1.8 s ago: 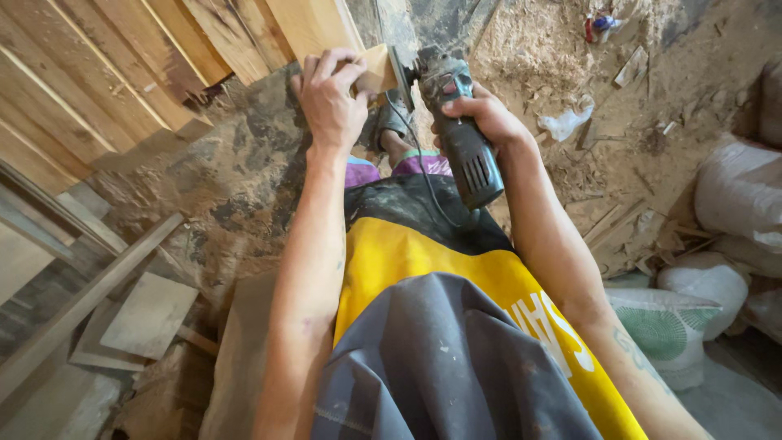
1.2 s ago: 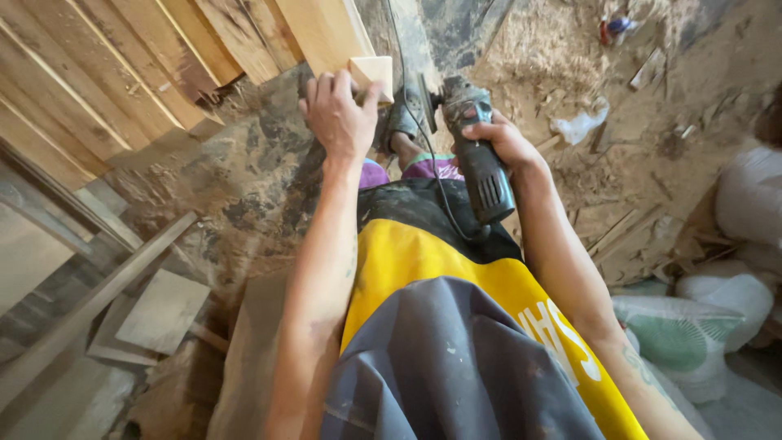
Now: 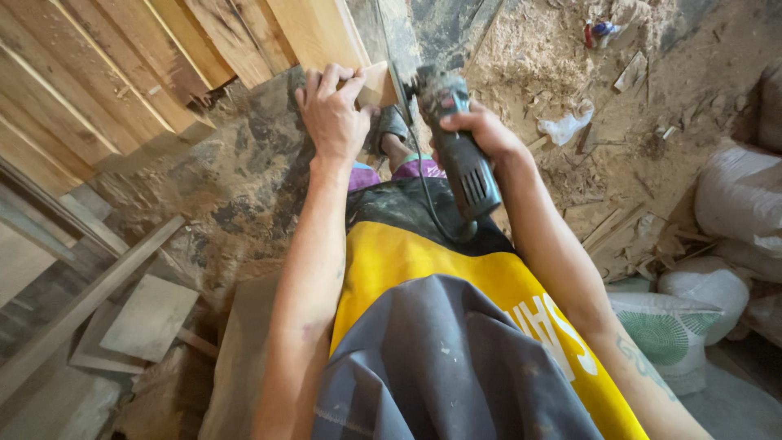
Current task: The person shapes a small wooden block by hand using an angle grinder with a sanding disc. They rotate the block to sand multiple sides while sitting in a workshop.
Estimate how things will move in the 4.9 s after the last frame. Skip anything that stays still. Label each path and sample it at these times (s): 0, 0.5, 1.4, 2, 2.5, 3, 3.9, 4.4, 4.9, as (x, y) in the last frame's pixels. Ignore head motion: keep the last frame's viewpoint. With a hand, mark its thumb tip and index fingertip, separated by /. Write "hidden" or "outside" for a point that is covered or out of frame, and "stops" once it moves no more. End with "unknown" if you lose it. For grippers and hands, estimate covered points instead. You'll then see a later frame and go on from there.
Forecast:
angle grinder with sanding disc: (453, 137) (453, 138) (459, 143) (458, 127) (457, 136) (456, 156) (498, 110) (482, 80) (475, 85)
small faceted wooden block: (375, 84) (371, 84) (374, 79) (381, 84) (377, 84) (374, 82) (390, 69) outside hidden
left hand: (373, 106)/(364, 73) (372, 107)/(361, 74) (374, 106)/(366, 69) (372, 104)/(369, 77) (373, 99)/(367, 73) (377, 105)/(363, 71) (361, 78)/(380, 59) outside outside
right hand: (448, 124)/(444, 108) (445, 127)/(440, 105) (454, 131)/(449, 113) (449, 112)/(440, 97) (449, 119)/(444, 98) (449, 141)/(440, 133) (507, 98)/(481, 96) (491, 64)/(466, 62) (486, 109)/(472, 72)

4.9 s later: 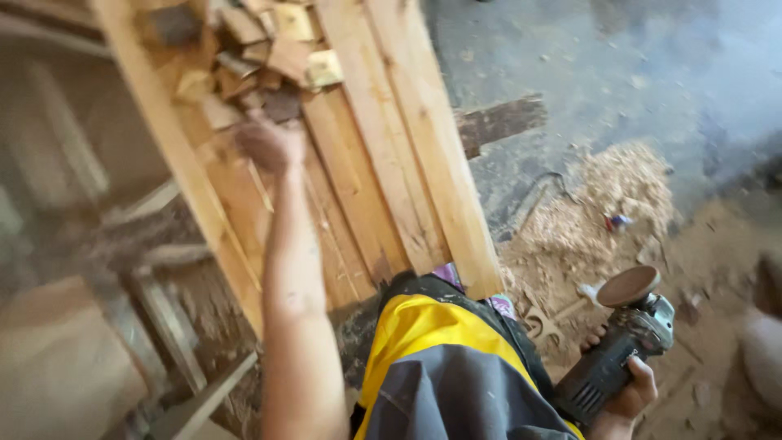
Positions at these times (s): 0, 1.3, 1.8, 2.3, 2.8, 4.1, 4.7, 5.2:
angle grinder with sanding disc: (617, 345) (671, 352) (668, 362) (605, 373) (559, 328) (564, 333) (564, 331) (544, 331)
small faceted wooden block: hidden (355, 250) (450, 270) (493, 297) (502, 291) (503, 292) (497, 292) (494, 294)
left hand: (290, 121)/(269, 114) (352, 248)/(338, 237) (448, 271)/(437, 254) (489, 317)/(483, 283) (498, 308)/(490, 278) (490, 306)/(487, 277) (491, 308)/(486, 282) (488, 300)/(487, 286)
right hand: (634, 367)/(610, 332) (737, 384)/(653, 330) (675, 388)/(647, 337) (589, 396)/(600, 352) (551, 346)/(589, 303) (554, 345)/(592, 304) (554, 346)/(592, 309) (535, 344)/(569, 301)

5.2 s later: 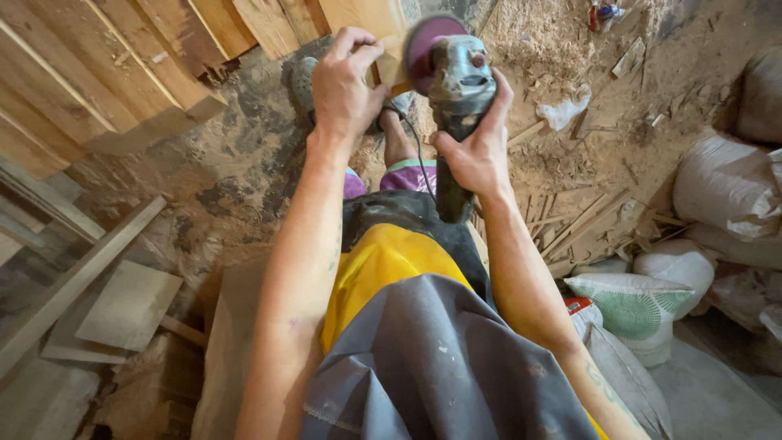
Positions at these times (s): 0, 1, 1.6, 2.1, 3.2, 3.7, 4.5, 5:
angle grinder with sanding disc: (457, 115) (488, 124) (467, 110) (467, 110) (470, 109) (462, 109) (478, 117) (469, 139)
left hand: (386, 74)/(383, 46) (375, 68)/(363, 10) (393, 77)/(377, 28) (393, 74)/(375, 30) (391, 73)/(380, 26) (389, 74)/(383, 32) (388, 70)/(381, 39) (385, 77)/(377, 31)
right hand: (442, 134)/(498, 66) (471, 135)/(530, 82) (447, 128)/(506, 63) (447, 126)/(505, 68) (450, 123)/(507, 69) (446, 125)/(502, 67) (464, 123)/(508, 81) (469, 136)/(471, 107)

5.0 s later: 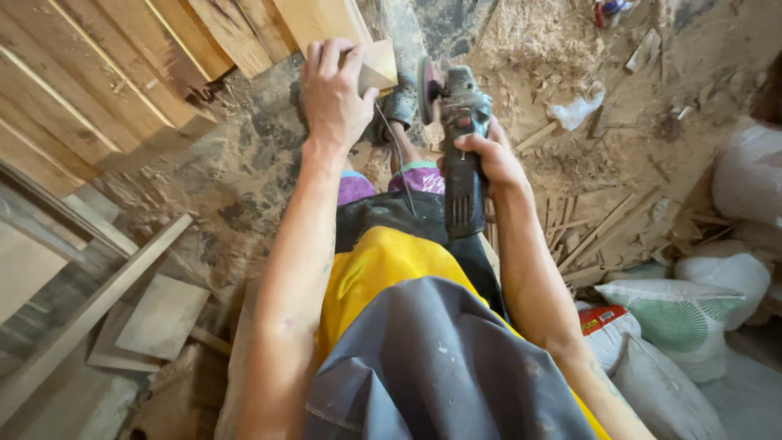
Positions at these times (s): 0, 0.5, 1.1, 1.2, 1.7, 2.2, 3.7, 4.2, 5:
angle grinder with sanding disc: (462, 147) (452, 141) (452, 131) (452, 124) (462, 160) (464, 138) (464, 152) (463, 139) (452, 122)
left hand: (375, 94)/(362, 51) (361, 97)/(358, 67) (361, 97)/(360, 63) (362, 98)/(363, 65) (343, 78)/(357, 40) (356, 87)/(356, 46) (343, 79)/(366, 54) (357, 91)/(347, 53) (356, 88)/(361, 63)
right hand: (461, 144)/(462, 115) (446, 132)/(440, 109) (447, 116)/(441, 96) (446, 110)/(439, 91) (458, 147)/(450, 135) (461, 127)/(459, 109) (459, 136)/(454, 122) (462, 125)/(455, 114) (446, 105)/(437, 94)

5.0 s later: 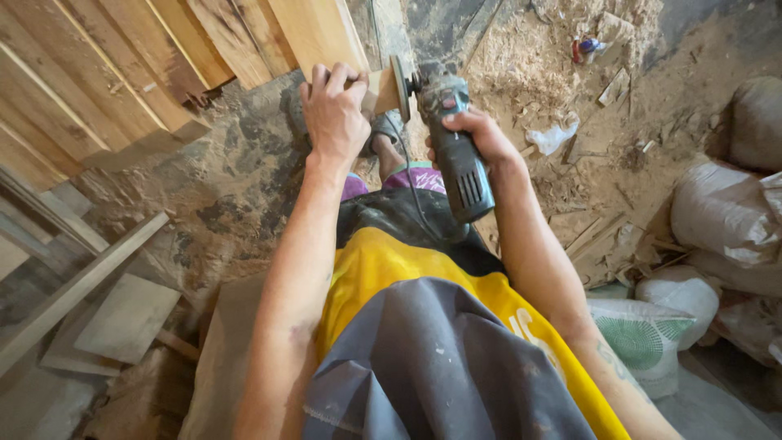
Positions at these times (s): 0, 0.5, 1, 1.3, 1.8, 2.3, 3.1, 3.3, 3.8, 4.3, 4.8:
angle grinder with sanding disc: (452, 139) (449, 139) (458, 158) (461, 139) (448, 147) (451, 136) (453, 145) (465, 138) (487, 124) stops
small faceted wooden block: (380, 90) (379, 89) (373, 86) (368, 77) (372, 82) (372, 83) (356, 75) (340, 78) (365, 146) (441, 171) (400, 150)
left hand: (361, 103)/(367, 79) (364, 109)/(367, 78) (344, 85)/(372, 54) (366, 104)/(349, 66) (364, 103)/(365, 65) (362, 98)/(364, 68) (366, 96)/(337, 55) (320, 94)/(341, 69) (316, 172)/(365, 94) (434, 181)/(448, 165) (408, 155)/(405, 134)
right hand: (448, 123)/(439, 112) (446, 123)/(437, 114) (453, 145)/(451, 130) (458, 127)/(454, 113) (445, 130)/(439, 117) (443, 118)/(437, 107) (450, 130)/(443, 124) (468, 121)/(454, 116) (498, 112)/(473, 104) (506, 108)/(479, 104) (506, 106)/(478, 103)

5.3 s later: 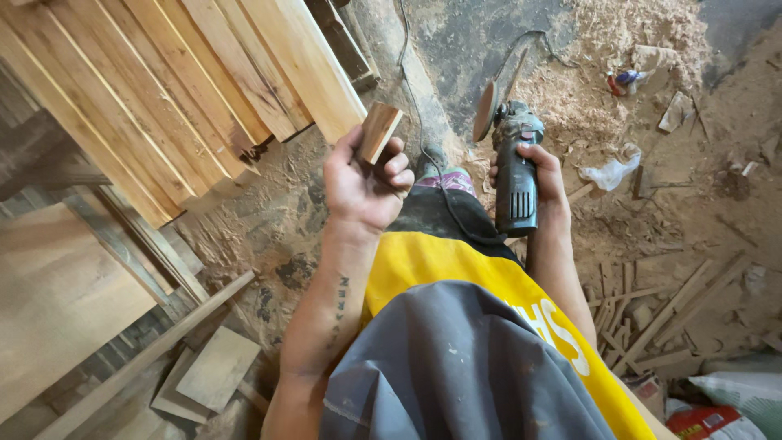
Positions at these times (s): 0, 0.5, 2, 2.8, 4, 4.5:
angle grinder with sanding disc: (514, 164) (521, 161) (502, 171) (446, 143) (421, 147) (421, 145)
small faceted wooden block: (379, 133) (401, 31) hidden hidden hidden hidden
small faceted wooden block: hidden hidden (306, 72) (374, 134) stops
left hand: (355, 125)/(385, 124) (390, 4)/outside (296, 80)/(295, 60) (381, 151)/(356, 119) (377, 147)/(362, 119) (377, 146)/(363, 118)
right hand: (523, 146)/(499, 153) (528, 141)/(508, 149) (535, 189)/(496, 167) (437, 172)/(461, 106) (415, 167)/(434, 112) (414, 166)/(437, 109)

